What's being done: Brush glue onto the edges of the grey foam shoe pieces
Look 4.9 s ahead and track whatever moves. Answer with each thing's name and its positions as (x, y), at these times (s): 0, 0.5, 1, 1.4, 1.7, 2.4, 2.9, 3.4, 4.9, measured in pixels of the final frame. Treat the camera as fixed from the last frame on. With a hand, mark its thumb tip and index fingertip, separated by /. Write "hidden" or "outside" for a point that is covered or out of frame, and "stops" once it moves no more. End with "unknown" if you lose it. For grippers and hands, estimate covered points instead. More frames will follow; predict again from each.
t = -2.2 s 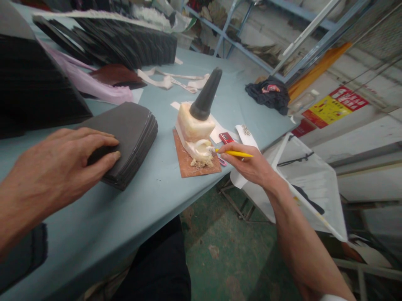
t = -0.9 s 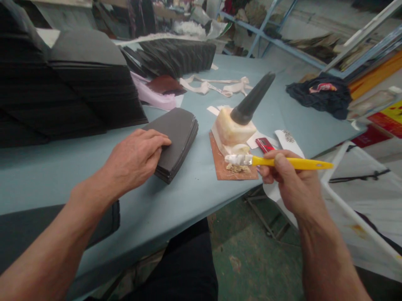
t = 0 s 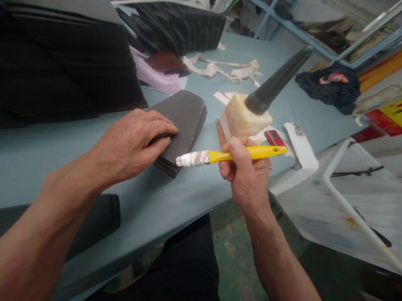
yellow-handled glue brush: (231, 156) (232, 156) (232, 159) (231, 151) (231, 144) (235, 121) (237, 105) (236, 89) (234, 106)
right hand: (230, 134)/(224, 153) (230, 136)/(226, 155) (231, 141)/(225, 158) (231, 133)/(224, 151) (231, 126)/(225, 145) (231, 102)/(227, 121) (230, 85)/(228, 105) (229, 72)/(226, 92) (230, 83)/(227, 108)

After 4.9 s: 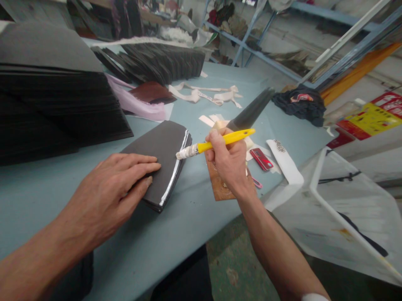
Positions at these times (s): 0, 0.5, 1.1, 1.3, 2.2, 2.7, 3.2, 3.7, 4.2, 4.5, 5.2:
yellow-handled glue brush: (215, 143) (216, 128) (220, 114) (221, 123) (143, 147) (122, 152) (116, 160) (120, 158) (119, 162) (124, 157) (135, 153)
left hand: (155, 181)/(163, 170) (154, 180)/(163, 169) (152, 180)/(161, 169) (151, 179)/(162, 169) (172, 187)/(163, 168) (173, 188)/(167, 172) (173, 190)/(172, 170) (173, 189)/(171, 167) (173, 189)/(170, 165) (173, 191)/(168, 167) (169, 191)/(165, 167)
right hand: (208, 125)/(209, 143) (211, 111)/(210, 130) (216, 97)/(213, 116) (215, 103)/(212, 124) (121, 132)/(143, 147) (96, 138)/(126, 153) (96, 148)/(115, 162) (102, 148)/(113, 162) (101, 151)/(111, 163) (104, 146)/(115, 160) (113, 143)/(130, 156)

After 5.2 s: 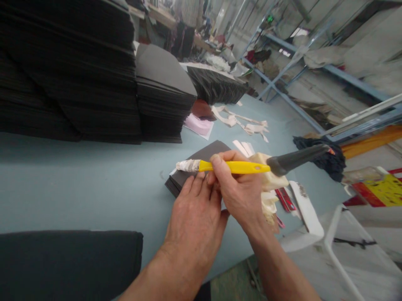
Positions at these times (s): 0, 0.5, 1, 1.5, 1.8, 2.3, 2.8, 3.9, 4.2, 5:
yellow-handled glue brush: (222, 167) (229, 158) (225, 163) (224, 161) (233, 158) (239, 149) (235, 148) (238, 139) (248, 134) (241, 137)
right hand: (211, 154)/(212, 166) (221, 146)/(221, 158) (210, 151)/(214, 162) (210, 151)/(215, 162) (217, 147)/(220, 158) (226, 136)/(228, 149) (224, 136)/(225, 148) (226, 130)/(229, 140) (237, 126)/(238, 136) (231, 129)/(233, 137)

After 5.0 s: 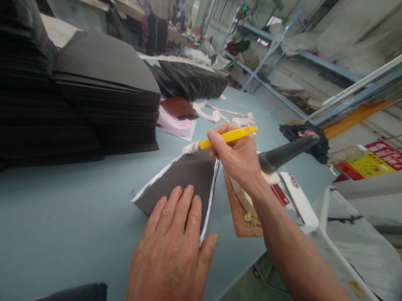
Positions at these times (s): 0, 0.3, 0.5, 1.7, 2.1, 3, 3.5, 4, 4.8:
yellow-handled glue brush: (220, 140) (222, 138) (225, 134) (236, 129) (233, 134) (212, 152) (189, 176) (165, 235) (342, 289)
left hand: (206, 233)/(198, 198) (206, 233)/(198, 198) (206, 234)/(198, 198) (204, 233)/(197, 197) (207, 234)/(198, 197) (207, 230)/(197, 197) (209, 228)/(199, 197) (191, 229)/(207, 200) (202, 245)/(193, 196)
right hand: (207, 131)/(211, 141) (211, 128)/(214, 139) (213, 127)/(216, 136) (225, 122)/(226, 133) (220, 125)/(224, 136) (195, 143)/(200, 156) (168, 163)/(180, 178) (131, 221)/(148, 241) (343, 271)/(316, 276)

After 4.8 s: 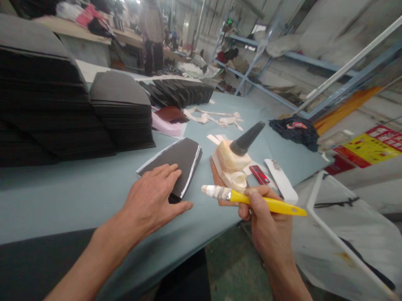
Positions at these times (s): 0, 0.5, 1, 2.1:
yellow-handled glue brush: (252, 201) (247, 218) (239, 219) (270, 229)
grey foam shoe piece: (175, 164) (175, 164) (179, 164) (168, 147)
left hand: (185, 203)/(179, 173) (173, 194)/(176, 175) (162, 167)/(170, 165) (154, 154)/(170, 144)
right hand: (249, 188)/(245, 201) (245, 205)/(243, 219) (236, 208)/(234, 217) (273, 224)/(255, 222)

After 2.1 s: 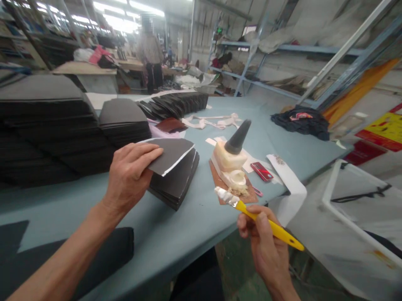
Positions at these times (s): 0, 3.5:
grey foam shoe piece: (165, 154) outside
left hand: (149, 161)/(163, 151) outside

